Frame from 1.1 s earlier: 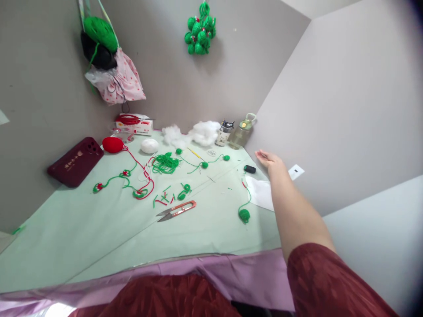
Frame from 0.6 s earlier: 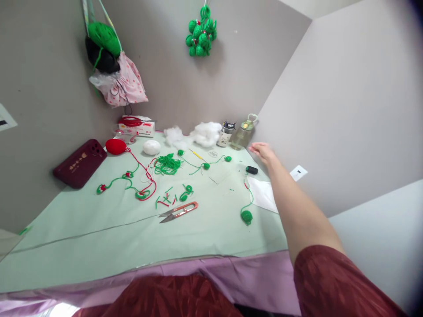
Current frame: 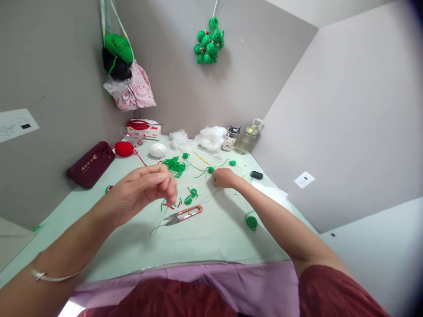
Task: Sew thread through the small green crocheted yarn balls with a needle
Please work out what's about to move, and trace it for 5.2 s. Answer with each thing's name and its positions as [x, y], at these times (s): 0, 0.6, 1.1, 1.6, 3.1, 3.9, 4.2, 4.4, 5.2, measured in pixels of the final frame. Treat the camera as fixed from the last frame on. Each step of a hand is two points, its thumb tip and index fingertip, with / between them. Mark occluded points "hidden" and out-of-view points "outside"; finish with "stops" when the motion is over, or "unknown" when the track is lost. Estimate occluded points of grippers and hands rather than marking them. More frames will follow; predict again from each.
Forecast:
thin green sewing thread: [188, 210] [165, 226] [163, 227] [164, 228] [190, 201] [190, 189] stops
left hand: [169, 174]/[162, 191] [195, 186]/[196, 194] [188, 187]/[187, 195] [187, 187]/[186, 195] [196, 195]/[193, 202] [188, 186]/[186, 185] [188, 188]/[186, 186] [187, 186]/[183, 188] [185, 182]/[180, 184]
right hand: [217, 184]/[214, 183] [194, 185]/[196, 186] [187, 192]/[182, 184] [190, 192]/[189, 183] [191, 186]/[193, 188] [193, 187]/[195, 190] [193, 187]/[194, 191] [192, 189]/[193, 192] [196, 184]/[197, 188]

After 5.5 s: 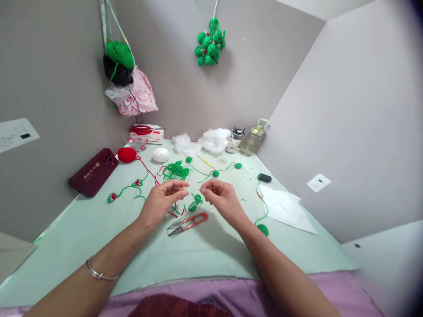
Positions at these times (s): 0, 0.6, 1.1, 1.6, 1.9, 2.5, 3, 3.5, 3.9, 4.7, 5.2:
thin green sewing thread: [194, 193] [195, 195] [194, 207] [190, 229] [191, 230] [191, 231] stops
left hand: [190, 191]/[187, 189] [191, 193]/[187, 194] [196, 198]/[196, 193] [193, 195]/[190, 200] [193, 197]/[190, 202] [192, 195]/[189, 198] [195, 197]/[192, 199] [187, 186]/[184, 189] [193, 193]/[190, 191] [194, 196]/[193, 192] [198, 202]/[196, 203]
right hand: [200, 190]/[202, 194] [202, 190]/[203, 193] [197, 194]/[198, 198] [202, 191]/[204, 196] [208, 185]/[210, 189] [200, 192]/[198, 198] [196, 193]/[196, 198] [199, 189]/[202, 193] [197, 193]/[199, 198] [200, 193]/[198, 196] [199, 195]/[200, 200]

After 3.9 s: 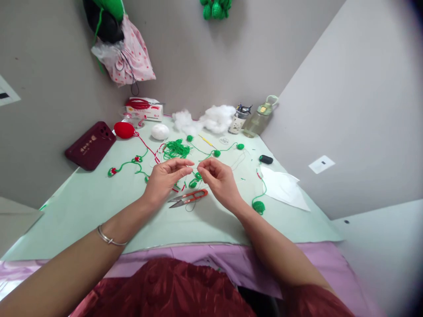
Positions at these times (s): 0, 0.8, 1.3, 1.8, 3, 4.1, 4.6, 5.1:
left hand: [194, 168]/[192, 166] [195, 171]/[194, 168] [200, 177]/[197, 178] [200, 177]/[196, 180] stops

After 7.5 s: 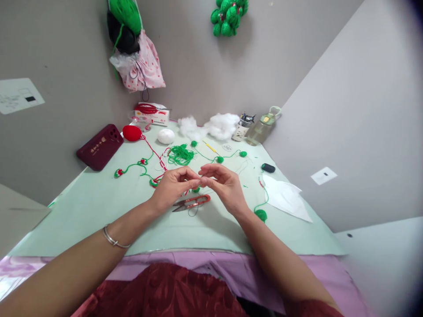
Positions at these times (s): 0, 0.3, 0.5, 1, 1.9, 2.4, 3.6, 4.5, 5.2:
sewing needle: hidden [205, 166] [213, 160] [202, 174] stops
left hand: [204, 182]/[199, 184] [205, 184]/[199, 185] [205, 182]/[198, 184] [200, 176]/[198, 172] [203, 181]/[200, 183] stops
right hand: [201, 180]/[203, 173] [210, 171]/[210, 175] [219, 164]/[220, 171] [206, 173]/[206, 178] [205, 177]/[205, 182] stops

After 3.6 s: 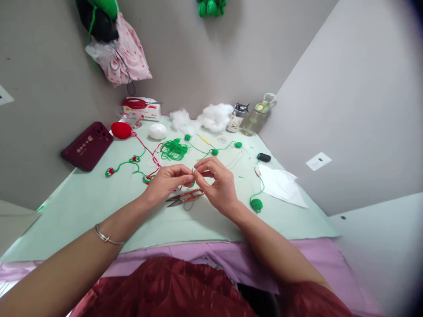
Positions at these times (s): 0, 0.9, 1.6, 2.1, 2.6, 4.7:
right hand: [196, 173]/[198, 178] [196, 173]/[197, 179] [196, 173]/[196, 177] [196, 173]/[198, 179] [196, 174]/[198, 179] [199, 164]/[200, 167]

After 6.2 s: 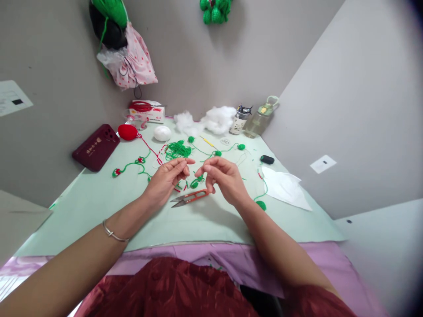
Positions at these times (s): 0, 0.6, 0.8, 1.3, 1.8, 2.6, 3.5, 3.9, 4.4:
thin green sewing thread: [193, 180] [195, 172] [194, 172] [194, 172] [194, 172] [195, 172] [195, 169] [195, 171] [193, 173]
left hand: [189, 161]/[194, 163] [192, 174]/[201, 165] [191, 172]/[199, 165] [191, 172]/[200, 160] [192, 174]/[201, 161] [194, 174]/[202, 162] [193, 173]/[202, 162] [196, 170]/[195, 170] [195, 168]/[191, 171]
right hand: [203, 168]/[202, 171] [198, 171]/[198, 173] [200, 169]/[198, 171] [199, 170]/[197, 173] [198, 171]/[196, 174] [197, 170]/[196, 174] [196, 170]/[197, 175] [197, 171]/[195, 173] [195, 174]/[194, 177]

